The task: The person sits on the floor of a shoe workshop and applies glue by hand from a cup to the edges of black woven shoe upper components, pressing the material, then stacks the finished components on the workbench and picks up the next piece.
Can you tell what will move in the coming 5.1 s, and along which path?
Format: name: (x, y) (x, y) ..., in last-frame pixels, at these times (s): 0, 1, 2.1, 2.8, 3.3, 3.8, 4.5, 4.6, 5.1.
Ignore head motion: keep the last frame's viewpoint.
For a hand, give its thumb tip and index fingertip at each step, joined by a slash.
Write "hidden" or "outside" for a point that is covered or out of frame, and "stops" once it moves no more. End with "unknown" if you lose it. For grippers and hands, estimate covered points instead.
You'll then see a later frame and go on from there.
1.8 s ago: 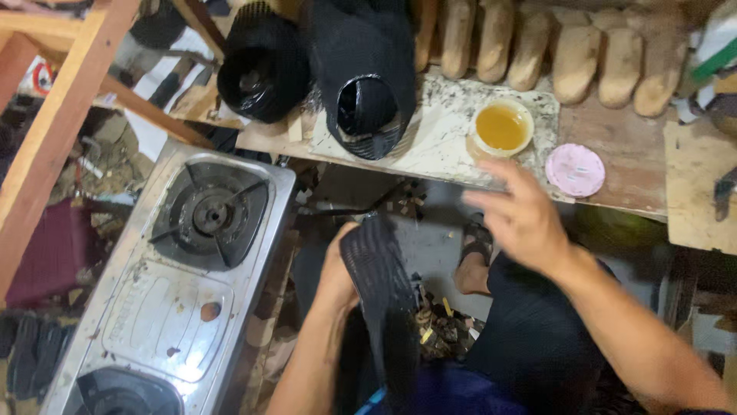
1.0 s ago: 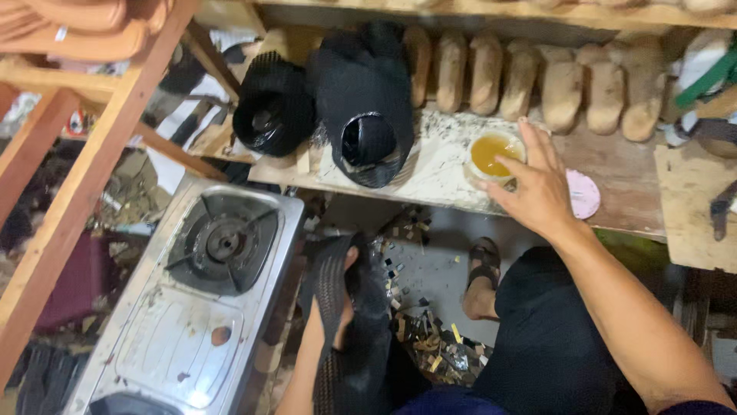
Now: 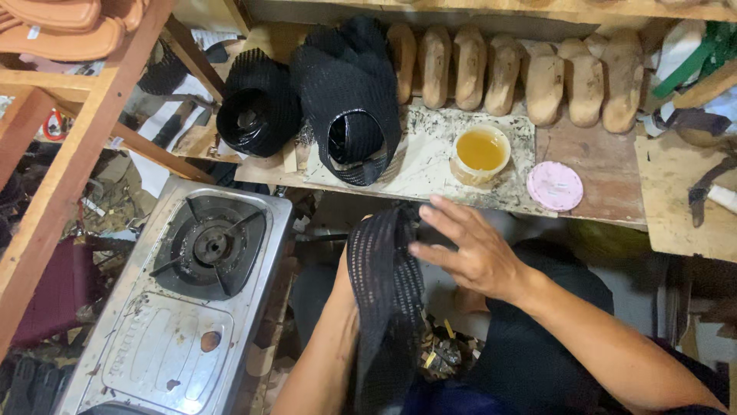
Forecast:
black woven shoe upper: (386, 294) (380, 306) (387, 295) (373, 305) (393, 302) (393, 306) (389, 282) (390, 296) (374, 294)
left hand: (388, 225)/(399, 220) (377, 241)/(370, 239) (378, 226)/(379, 226) (388, 254)/(397, 260) (406, 250)/(419, 244) (403, 253)/(415, 247) (408, 261)/(414, 269) (402, 264)/(408, 268) (390, 262)/(399, 265)
right hand: (441, 256)/(412, 247) (471, 188)/(480, 185) (427, 278)/(420, 235) (475, 181)/(483, 168) (446, 268)/(425, 249) (454, 271)/(430, 256) (437, 266)/(429, 232) (447, 228)/(445, 200) (474, 190)/(484, 194)

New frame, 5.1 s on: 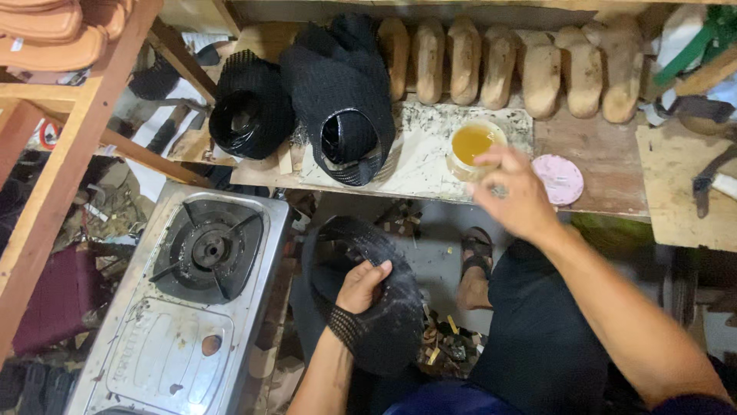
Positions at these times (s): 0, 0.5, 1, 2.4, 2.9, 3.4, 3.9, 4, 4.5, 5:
black woven shoe upper: (371, 297) (388, 307) (376, 297) (367, 306) (380, 306) (382, 309) (370, 309) (370, 320) (364, 315) (375, 320)
left hand: (386, 265)/(395, 267) (407, 273)/(418, 277) (396, 259)/(410, 257) (390, 279)/(400, 297) (407, 276)/(418, 287) (410, 282)/(421, 288) (391, 264)/(407, 278) (398, 277)/(411, 271) (399, 288)/(410, 277) (415, 291)/(425, 278)
right hand: (469, 190)/(480, 193) (447, 273)/(423, 258) (454, 282)/(430, 276) (476, 173)/(483, 151) (450, 281)/(426, 268) (453, 277)/(427, 266) (451, 280)/(437, 258) (441, 286)/(428, 253) (471, 173)/(478, 147) (461, 281)/(432, 266)

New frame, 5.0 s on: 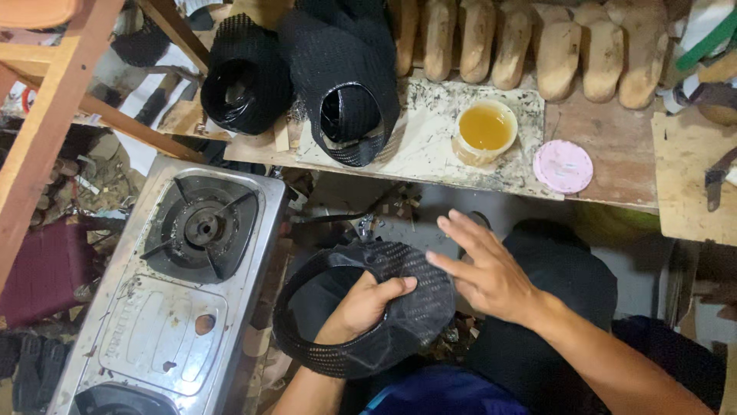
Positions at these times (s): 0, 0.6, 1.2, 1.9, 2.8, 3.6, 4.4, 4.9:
black woven shoe upper: (368, 309) (369, 316) (359, 308) (361, 313) (364, 322) (351, 296) (387, 293) (384, 300)
left hand: (411, 281)/(422, 267) (411, 293)/(423, 274) (374, 260)/(380, 251) (385, 271)/(397, 249) (394, 278)/(407, 268) (359, 248)/(363, 244) (386, 253)/(395, 246) (382, 262)/(386, 241)
right hand: (459, 272)/(430, 256) (455, 271)/(422, 256) (468, 190)/(468, 166) (443, 278)/(429, 253) (456, 273)/(433, 270) (479, 183)/(474, 159) (434, 259)/(419, 232) (440, 257)/(418, 244)

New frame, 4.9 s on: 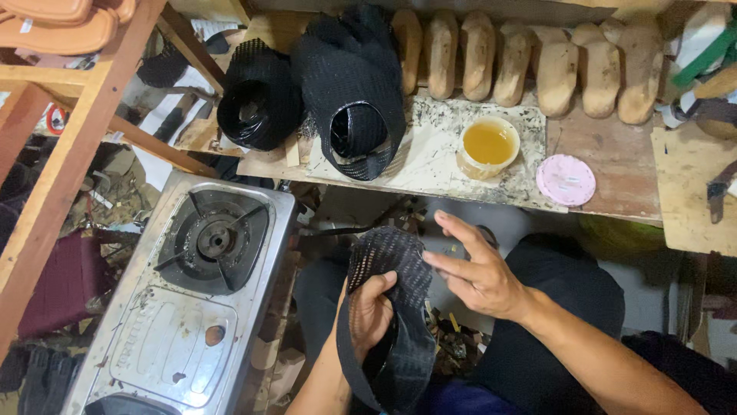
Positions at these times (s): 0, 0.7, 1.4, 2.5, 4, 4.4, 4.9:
black woven shoe upper: (391, 314) (386, 304) (390, 300) (399, 303) (399, 292) (395, 299) (393, 287)
left hand: (390, 276)/(393, 255) (383, 263)/(385, 242) (391, 262)/(397, 259) (408, 277)/(411, 251) (410, 264)/(416, 255) (415, 270)/(424, 265) (399, 256)/(402, 244)
right hand: (447, 271)/(425, 258) (428, 276)/(427, 226) (477, 172)/(490, 152) (454, 266)/(428, 255) (444, 277)/(426, 252) (461, 267)/(436, 253) (456, 273)/(429, 263)

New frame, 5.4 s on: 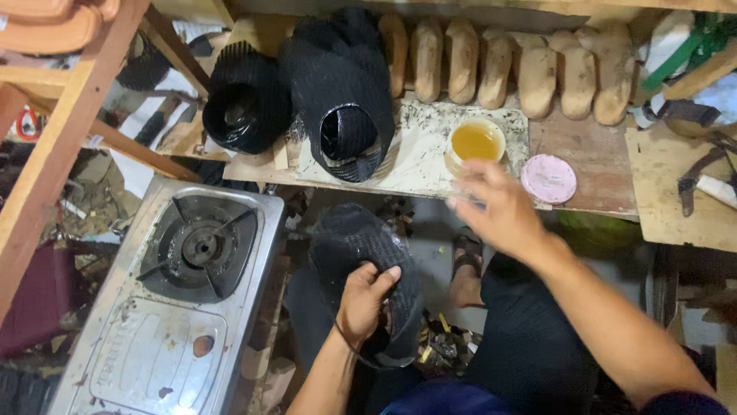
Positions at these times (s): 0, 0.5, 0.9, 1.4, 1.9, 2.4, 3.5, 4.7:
black woven shoe upper: (368, 277) (368, 279) (378, 275) (378, 274) (379, 266) (364, 276) (366, 264) (354, 272)
left hand: (394, 273)/(401, 274) (387, 266)/(373, 288) (402, 270)/(412, 270) (400, 266)/(411, 263) (395, 247)/(384, 265) (386, 278)/(391, 277) (400, 267)/(410, 257) (380, 270)/(389, 273)
right hand: (454, 207)/(456, 183) (464, 201)/(472, 197) (438, 279)/(419, 258) (446, 281)/(423, 276) (431, 295)/(424, 249) (463, 179)/(470, 148) (446, 283)/(422, 272) (468, 181)/(474, 147)

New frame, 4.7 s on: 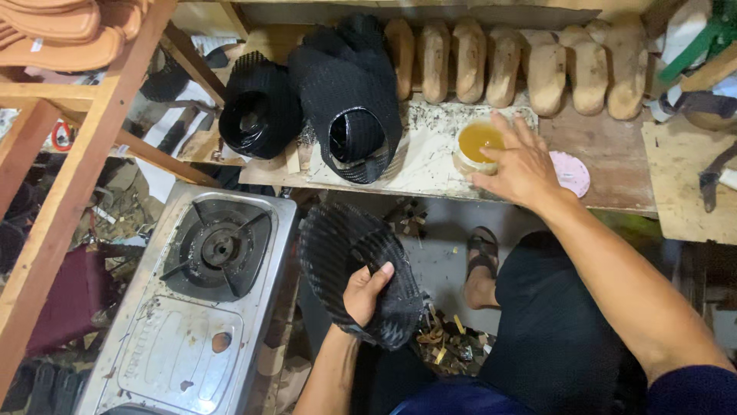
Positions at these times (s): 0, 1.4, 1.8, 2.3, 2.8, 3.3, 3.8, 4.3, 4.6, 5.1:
black woven shoe upper: (363, 271) (411, 281) (391, 284) (376, 287) (373, 301) (409, 307) outside outside (589, 348) (560, 268)
left hand: (388, 269)/(398, 272) (408, 259)/(413, 268) (415, 268)/(420, 237) (421, 272)/(435, 266) (407, 266)/(425, 256) (413, 327)/(425, 315) (468, 351)/(469, 318) (498, 362)/(507, 324) (516, 364)/(524, 326) (499, 348)/(502, 311)
right hand: (476, 180)/(482, 145) (466, 289)/(436, 283) (461, 272)/(429, 277) (464, 275)/(432, 282) (441, 337)/(463, 274) (475, 367)/(515, 315) outside outside (600, 377)/(640, 382) (559, 259)/(602, 282)

